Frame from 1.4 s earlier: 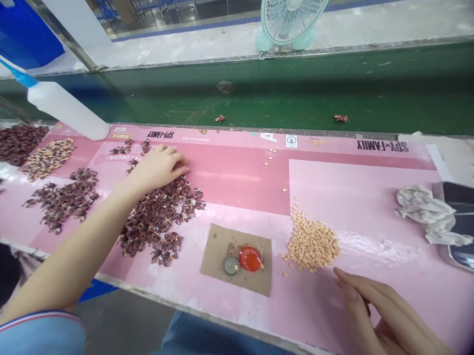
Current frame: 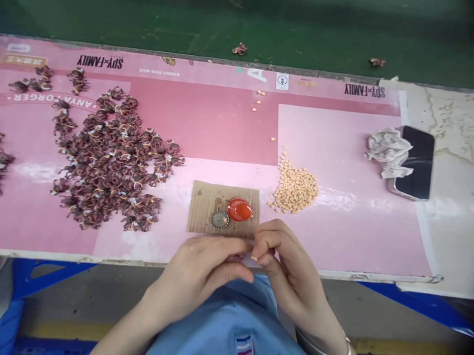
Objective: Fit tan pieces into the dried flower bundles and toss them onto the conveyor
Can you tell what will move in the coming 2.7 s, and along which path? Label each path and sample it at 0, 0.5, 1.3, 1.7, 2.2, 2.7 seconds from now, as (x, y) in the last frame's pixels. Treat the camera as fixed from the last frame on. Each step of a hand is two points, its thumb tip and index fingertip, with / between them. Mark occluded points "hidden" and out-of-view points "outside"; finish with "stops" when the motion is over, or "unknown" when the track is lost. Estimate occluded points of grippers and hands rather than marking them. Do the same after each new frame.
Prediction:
small tan piece: (254, 258) (239, 256) (237, 257) (254, 213) (246, 215) (218, 253)
left hand: (258, 272)/(245, 266) (232, 247)/(234, 268) (231, 250)/(231, 265) (209, 241)/(212, 244) (192, 243)/(212, 228) (200, 244)/(221, 212)
right hand: (262, 248)/(254, 260) (245, 250)/(243, 256) (238, 249)/(242, 262) (262, 212)/(257, 222) (254, 214)/(250, 224) (222, 242)/(221, 254)

